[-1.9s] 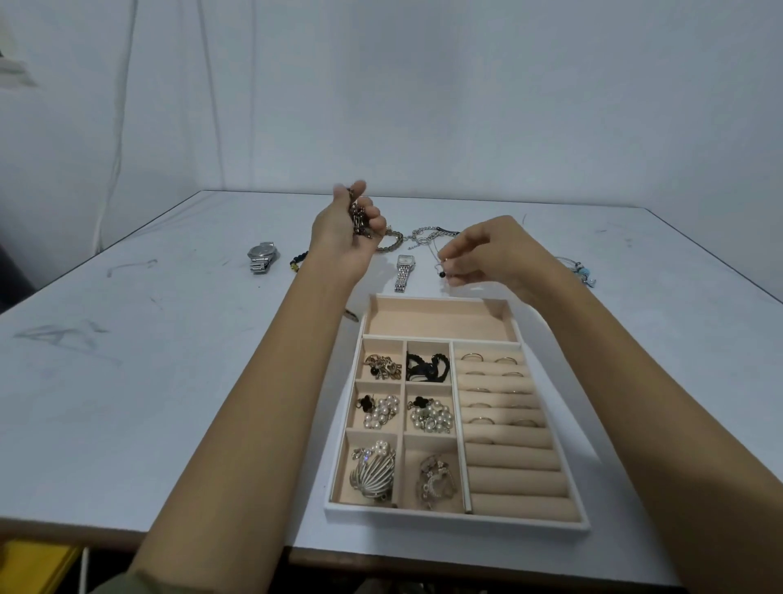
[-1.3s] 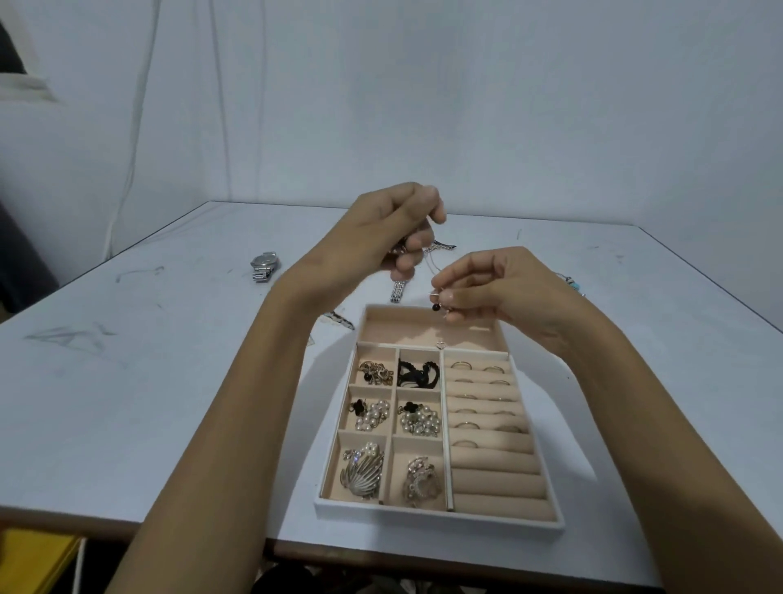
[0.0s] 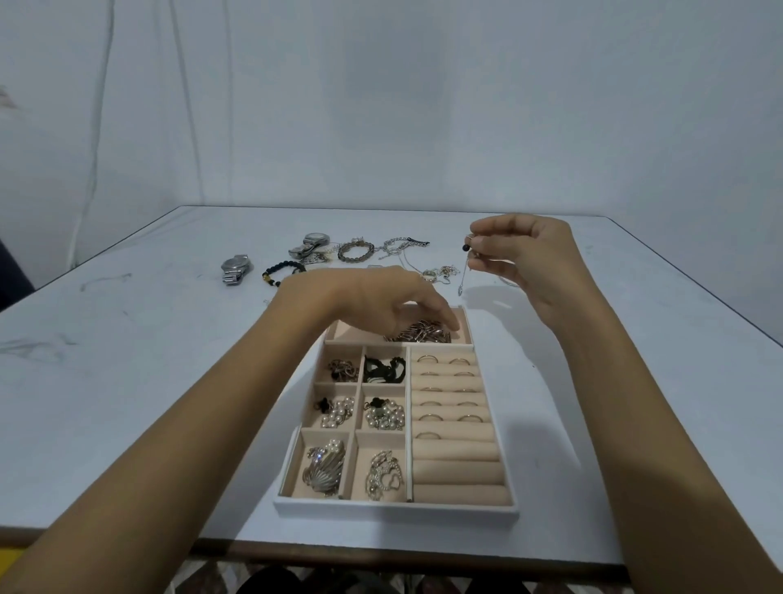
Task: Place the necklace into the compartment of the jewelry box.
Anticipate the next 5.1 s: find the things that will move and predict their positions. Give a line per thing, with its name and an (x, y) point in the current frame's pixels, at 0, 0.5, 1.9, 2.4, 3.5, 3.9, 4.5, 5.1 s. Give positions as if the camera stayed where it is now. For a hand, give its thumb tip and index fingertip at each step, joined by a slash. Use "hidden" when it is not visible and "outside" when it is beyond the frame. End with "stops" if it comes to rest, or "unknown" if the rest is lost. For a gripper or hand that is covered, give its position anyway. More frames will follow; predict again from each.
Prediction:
thin chain with black charm: (466, 249) (464, 250) (364, 345) (376, 402) (383, 417) stops
round silver hoop brooch: hidden hidden hidden (422, 276) (422, 276) (421, 276) (444, 262) (471, 252)
left hand: (399, 312)/(455, 321) (418, 338)/(452, 331) (328, 318)/(335, 308) (324, 318)/(334, 303) (324, 320)/(334, 305) (325, 319)/(334, 306) (327, 315)/(336, 307) (428, 251)/(428, 254)
right hand: (476, 246)/(473, 233) (473, 249)/(470, 234) (370, 338)/(353, 321) (374, 394)/(366, 380) (481, 269)/(457, 264) (432, 273)/(423, 267) (446, 265)/(455, 258) (472, 257)/(478, 250)

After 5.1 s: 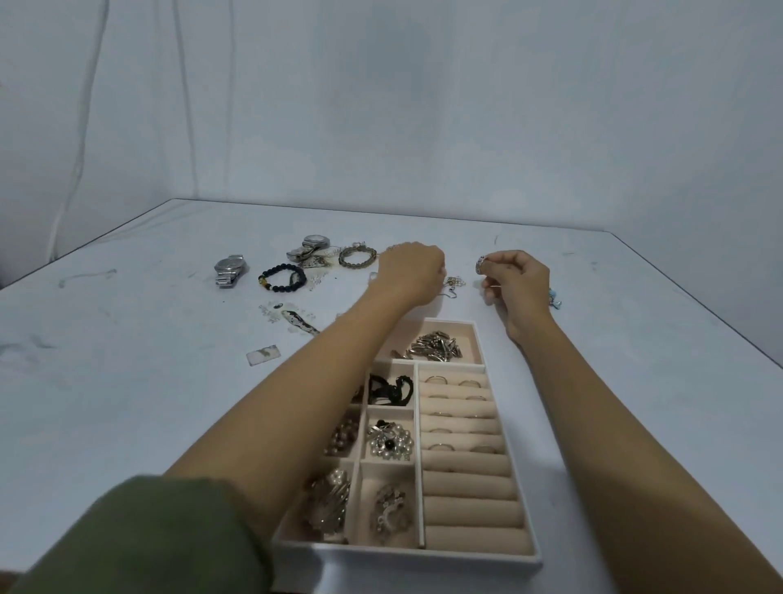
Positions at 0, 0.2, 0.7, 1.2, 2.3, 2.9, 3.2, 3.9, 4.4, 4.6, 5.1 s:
round silver hoop brooch: (482, 265) (485, 264) (484, 264) (472, 270) (341, 400) (336, 437) stops
silver heart brooch: hidden hidden (433, 254) (392, 270) hidden hidden hidden (349, 388) stops
small gold and silver trinket: (454, 282) (454, 282) (454, 282) (454, 282) (454, 282) (454, 282) (454, 282) (454, 282) (454, 282) (454, 281) (473, 265)
left hand: (436, 261)/(435, 264) (432, 268)/(434, 264) (434, 250)/(437, 250) (391, 265)/(392, 260) (354, 387)/(355, 368) (312, 352)/(319, 321) (312, 353)/(318, 321) (311, 353)/(316, 320) (312, 328)/(321, 323) (326, 293)/(337, 287) (424, 267)/(436, 262)
right hand: (480, 269)/(488, 263) (480, 268)/(488, 262) (480, 269)/(488, 263) (468, 277)/(475, 268) (347, 394)/(336, 387) (330, 428)/(322, 414) (328, 433)/(320, 420) (464, 267)/(444, 258) (462, 276)/(449, 274) (467, 278)/(460, 279) (476, 258)/(473, 255)

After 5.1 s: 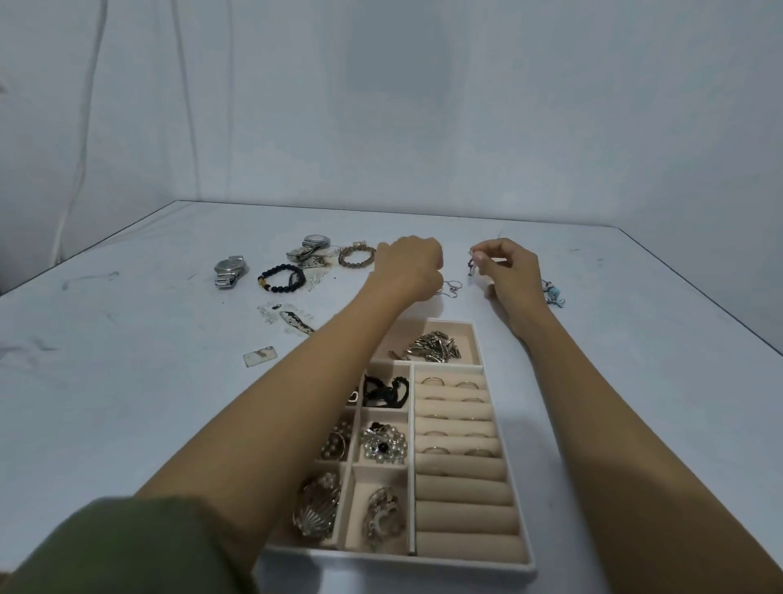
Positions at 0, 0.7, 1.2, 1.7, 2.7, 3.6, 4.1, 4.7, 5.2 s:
small gold and silver trinket: (472, 263) (490, 264) (495, 259) (459, 262) (353, 376) (380, 521) stops
thin metal ring: (454, 285) (460, 287) (445, 236) (326, 296) (302, 296) (350, 309) (359, 315) (464, 444) (478, 456)
left hand: (423, 266)/(435, 260) (452, 268)/(443, 264) (413, 238)/(441, 229) (320, 279)/(331, 282) (290, 281)/(305, 282) (334, 293)/(350, 291) (342, 298)/(359, 293) (468, 431)/(478, 425) (496, 447)/(499, 444)
right hand: (476, 256)/(472, 253) (491, 251)/(487, 247) (496, 249)/(491, 246) (462, 261)/(461, 255) (355, 397)/(342, 378) (348, 373)/(367, 359) (379, 346)/(384, 331) (520, 392)/(496, 369) (516, 435)/(503, 381)

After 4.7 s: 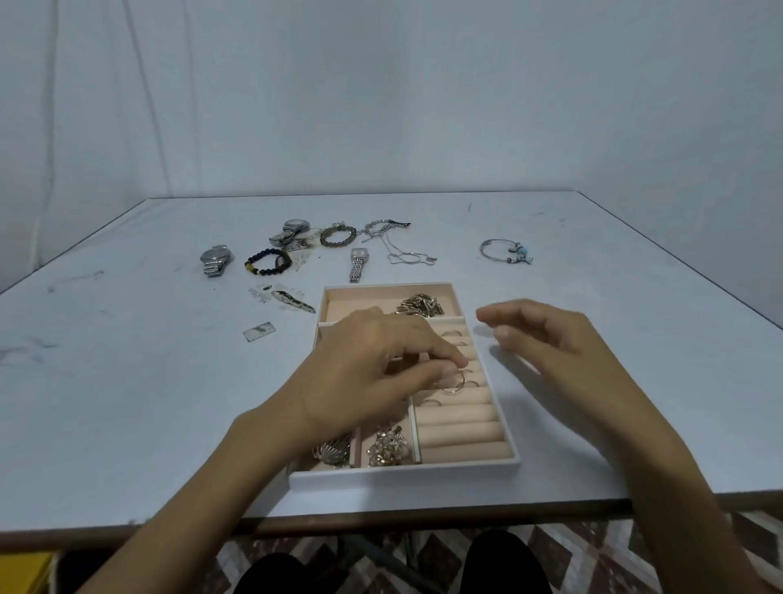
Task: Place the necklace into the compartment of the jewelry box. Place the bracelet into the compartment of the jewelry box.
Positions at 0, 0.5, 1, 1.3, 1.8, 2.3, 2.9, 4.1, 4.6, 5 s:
thin metal ring: (454, 381) (469, 392) (473, 402) (472, 399) stops
silver bangle with turquoise charms: (504, 251) (504, 251) (504, 251) (504, 251) (504, 251) (504, 251) (504, 251) (443, 238) (415, 296) (406, 303)
slim square-faced silver watch: (358, 262) (358, 262) (358, 262) (358, 262) (358, 262) (358, 262) (358, 262) (340, 222) (340, 255) (339, 264)
left hand: (457, 360)/(465, 358) (481, 372)/(483, 372) (487, 394)/(488, 388) (486, 397)/(489, 392) (404, 283)/(415, 284) (302, 286)/(306, 276) (300, 282)/(307, 273) (340, 210)/(338, 194) (335, 234)/(333, 220) (337, 240)/(335, 222)
right hand: (498, 332)/(476, 315) (498, 369)/(483, 328) (498, 368)/(482, 325) (498, 368)/(481, 326) (498, 367)/(482, 324) (492, 362)/(474, 333) (476, 255)/(495, 223) (416, 230)/(424, 221) (396, 311)/(397, 283) (393, 307)/(395, 282)

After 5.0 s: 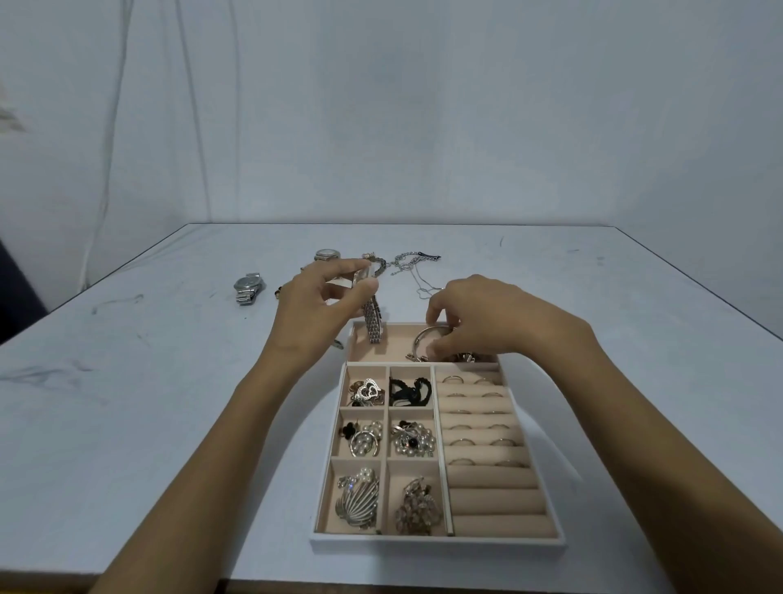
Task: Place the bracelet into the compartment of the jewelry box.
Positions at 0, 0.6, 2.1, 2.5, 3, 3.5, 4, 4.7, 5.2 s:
silver bangle with turquoise charms: (437, 344) (434, 348) (458, 344) stops
slim square-faced silver watch: (369, 303) (367, 310) (365, 319) (365, 326) (365, 338) (365, 350) stops
left hand: (369, 278)/(368, 259) (372, 288)/(370, 266) (376, 303)/(374, 284) (380, 318)/(378, 299) (388, 344)/(375, 327) (383, 337)/(377, 336) (377, 336)/(375, 335) (280, 300)/(293, 292) (283, 292)/(283, 303)
right hand: (423, 348)/(425, 321) (434, 330)/(412, 350) (449, 314)/(432, 316) (462, 290)/(446, 290) (488, 304)/(500, 296) (489, 302)/(500, 285) stops

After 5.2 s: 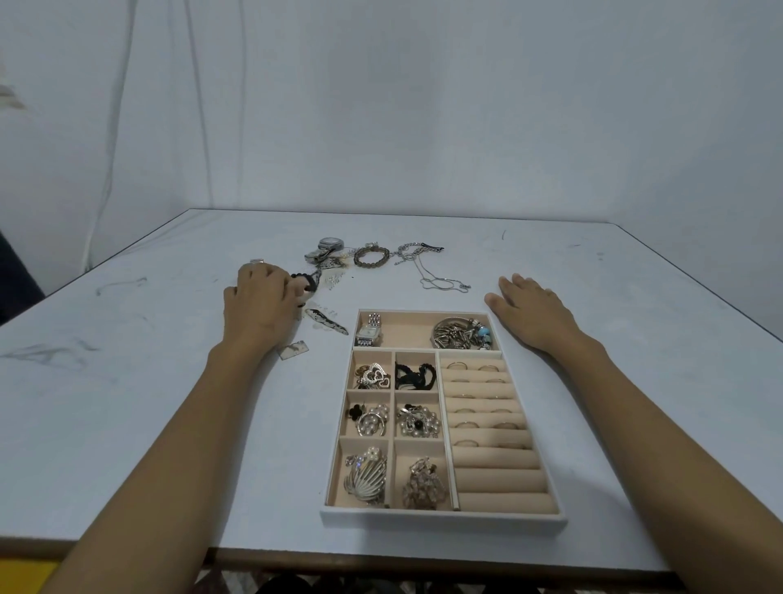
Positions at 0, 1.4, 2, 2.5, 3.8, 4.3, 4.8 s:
black bead bracelet: (303, 283) (267, 267) (271, 287) (272, 289) (280, 295) stops
brown bead bracelet: (372, 256) (361, 250) (390, 268) (401, 353) (406, 377) stops
left hand: (288, 278)/(288, 290) (285, 234)/(296, 256) (282, 264)/(293, 260) (279, 265)/(293, 262) (288, 269)/(303, 267) stops
right hand: (491, 295)/(501, 278) (375, 244)/(388, 257) (395, 238)/(375, 235) (399, 323)/(386, 317) (405, 369)/(391, 366) (397, 366)/(400, 361) (416, 369)/(398, 365)

